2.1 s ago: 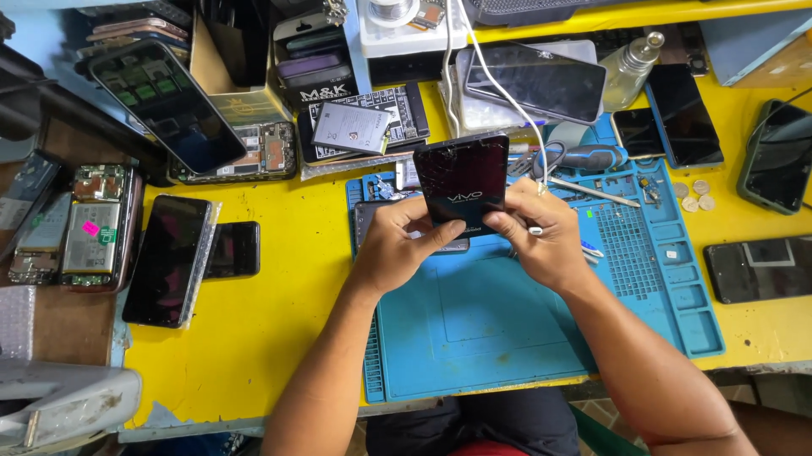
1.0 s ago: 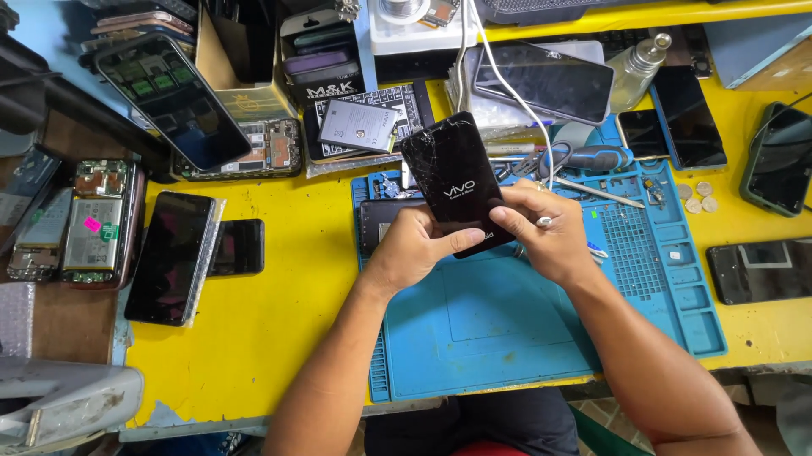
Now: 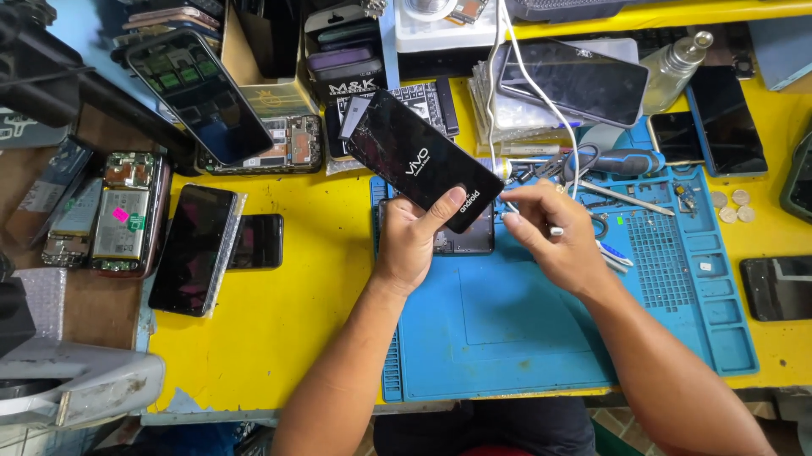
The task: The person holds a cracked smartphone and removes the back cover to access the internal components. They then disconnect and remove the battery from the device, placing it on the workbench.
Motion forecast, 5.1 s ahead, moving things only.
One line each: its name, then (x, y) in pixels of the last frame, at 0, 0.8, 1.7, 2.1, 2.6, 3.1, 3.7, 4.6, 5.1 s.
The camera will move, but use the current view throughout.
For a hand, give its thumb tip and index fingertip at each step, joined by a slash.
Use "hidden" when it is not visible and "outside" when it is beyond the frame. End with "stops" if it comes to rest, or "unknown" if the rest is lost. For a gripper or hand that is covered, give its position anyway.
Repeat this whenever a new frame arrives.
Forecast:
cracked black Vivo smartphone: (422, 162) (415, 161) (364, 183) (370, 188) (455, 181) (487, 208) (488, 205) (412, 149) (427, 163)
left hand: (465, 194)/(467, 189) (451, 186)/(455, 188) (363, 208)/(382, 187) (371, 217)/(393, 195) (487, 223)/(480, 212) (509, 246)/(481, 266) (494, 225)/(485, 234) (405, 182)/(404, 183) (426, 186)/(426, 183)
right hand: (506, 217)/(502, 197) (497, 228)/(492, 208) (484, 237)/(477, 223) (483, 239)/(475, 228) (522, 202)/(508, 192) (508, 218)/(503, 217) (513, 214)/(507, 214) (574, 190)/(544, 197) (549, 203)/(549, 205)

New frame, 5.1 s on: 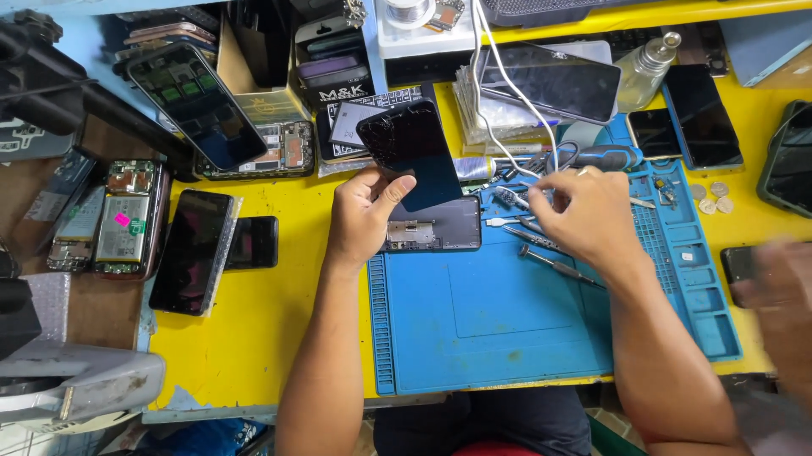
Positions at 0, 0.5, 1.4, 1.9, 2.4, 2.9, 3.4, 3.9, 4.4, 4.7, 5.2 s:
cracked black Vivo smartphone: (411, 157) (420, 160) (474, 189) (473, 187) (449, 213) (454, 224) (462, 234) (502, 226) stops
silver phone battery with green sticker: hidden hidden hidden hidden (449, 230) (454, 241) (458, 253) hidden hidden hidden hidden
left hand: (410, 179)/(411, 177) (420, 184)/(423, 185) (474, 206)/(462, 219) (478, 202)/(464, 222) (437, 196)/(494, 192) (417, 216)/(522, 208) (457, 206)/(510, 210) (512, 233)/(492, 174) (520, 271)/(484, 165) stops
right hand: (530, 193)/(531, 196) (513, 216)/(520, 197) (490, 219)/(492, 215) (489, 221)/(491, 219) (497, 231)/(479, 213) (529, 219)/(510, 213) (518, 215)/(516, 205) (497, 219)/(508, 214) (510, 221)/(514, 214) stops

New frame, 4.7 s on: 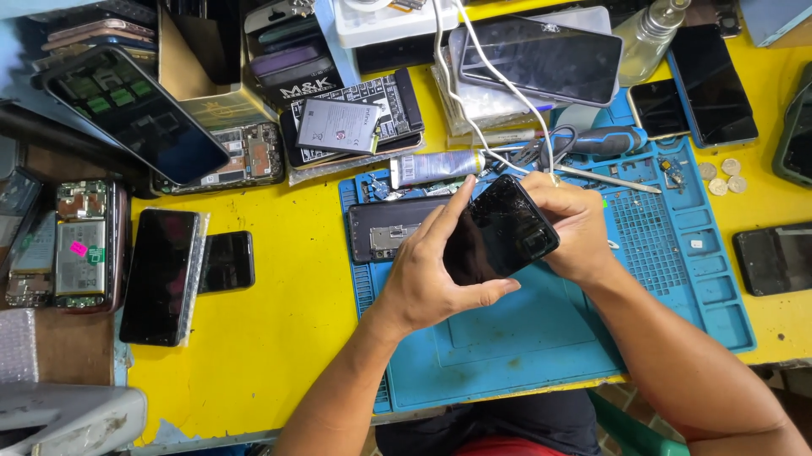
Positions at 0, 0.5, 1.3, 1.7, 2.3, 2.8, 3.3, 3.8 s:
cracked black Vivo smartphone: (496, 232) (499, 234) (462, 241) (461, 235) (458, 237) (448, 229) (446, 225) (416, 215)
silver phone battery with green sticker: hidden hidden hidden (457, 257) (458, 256) (455, 250) (461, 249) (504, 225)
left hand: (514, 289)/(471, 168) (518, 288)/(473, 171) (473, 251)/(487, 197) (454, 240)/(493, 235) (449, 247)/(493, 231) (449, 235)/(484, 206) (449, 232)/(477, 197) (391, 219)/(448, 175)
right hand: (503, 230)/(508, 218) (503, 229)/(507, 219) (486, 222)/(489, 201) (486, 225)/(491, 203) (496, 224)/(497, 214) (475, 236)/(483, 196) (476, 237)/(480, 201) (519, 193)/(508, 182)

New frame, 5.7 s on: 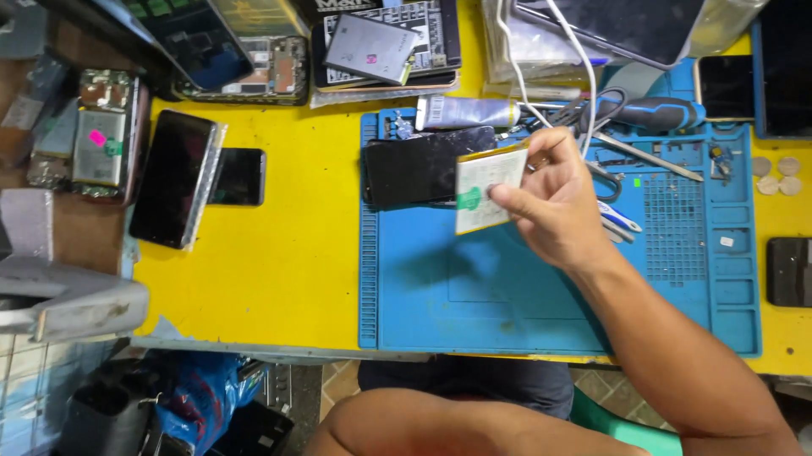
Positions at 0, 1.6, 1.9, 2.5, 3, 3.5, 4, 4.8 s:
silver phone battery with green sticker: (490, 190) (483, 193) (482, 195) (488, 179) (489, 185) (478, 183) (462, 190) (464, 191)
right hand: (490, 192)/(528, 149) (485, 196)/(490, 152) (484, 195)/(490, 151) (504, 179)/(517, 158) (500, 193)/(513, 182) (505, 199)/(510, 171) (505, 185)/(505, 168) (492, 197)/(500, 169)

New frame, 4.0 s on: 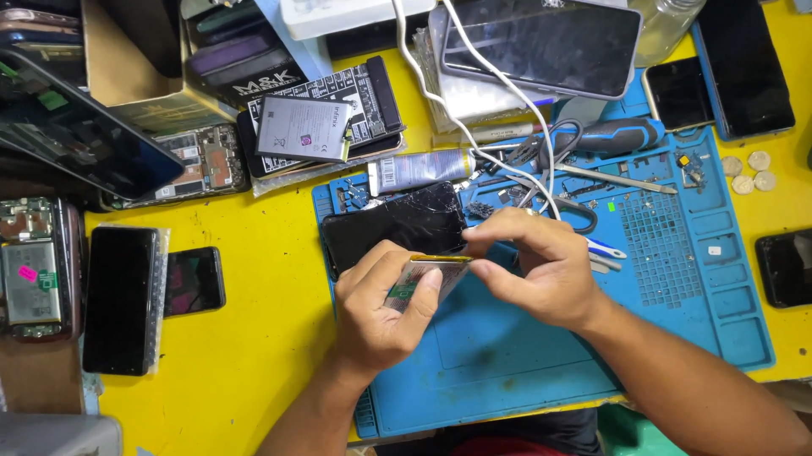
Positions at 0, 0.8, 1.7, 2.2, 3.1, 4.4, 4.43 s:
silver phone battery with green sticker: (428, 279) (431, 280) (464, 278) (457, 256) (440, 249) (436, 258) (437, 259)
left hand: (431, 272)/(426, 273) (432, 277)/(428, 275) (434, 275)/(425, 308) (435, 274)/(436, 253) (423, 258)/(421, 260) (414, 267)/(417, 268) (414, 266)/(417, 268)
right hand: (474, 259)/(470, 242) (463, 275)/(465, 245) (485, 236)/(472, 223) (472, 237)/(458, 235) (462, 235)/(447, 230) (455, 240)/(443, 238) (455, 240)/(442, 238)

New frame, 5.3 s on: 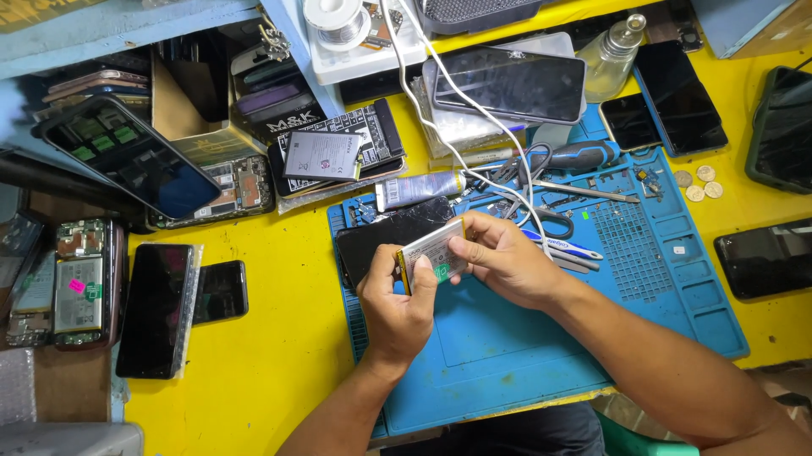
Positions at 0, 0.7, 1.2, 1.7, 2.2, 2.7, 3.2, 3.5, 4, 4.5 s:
cracked black Vivo smartphone: (391, 237) (391, 237) (391, 237) (391, 237) (391, 237) (408, 239) (369, 216) (395, 216) (421, 217) (432, 223)
silver phone battery with green sticker: (434, 256) (435, 255) (436, 251) (453, 261) (446, 242) (502, 166) (504, 166) (461, 219) (439, 248) (437, 247)
left hand: (417, 261)/(417, 262) (417, 263)/(417, 261) (420, 257)/(421, 250) (437, 255)/(447, 251) (428, 257)/(427, 255) (414, 283)/(410, 224) (350, 248)/(383, 204) (363, 231)/(399, 198) (397, 242)/(423, 209) (437, 258)/(442, 222)
right hand: (449, 240)/(439, 240) (450, 240)/(440, 242) (454, 237)/(447, 233) (457, 257)/(456, 248) (460, 250)/(461, 248) (513, 175)/(504, 157) (511, 179)/(507, 166) (474, 225)/(477, 199) (456, 256)/(455, 227) (457, 254)/(466, 225)

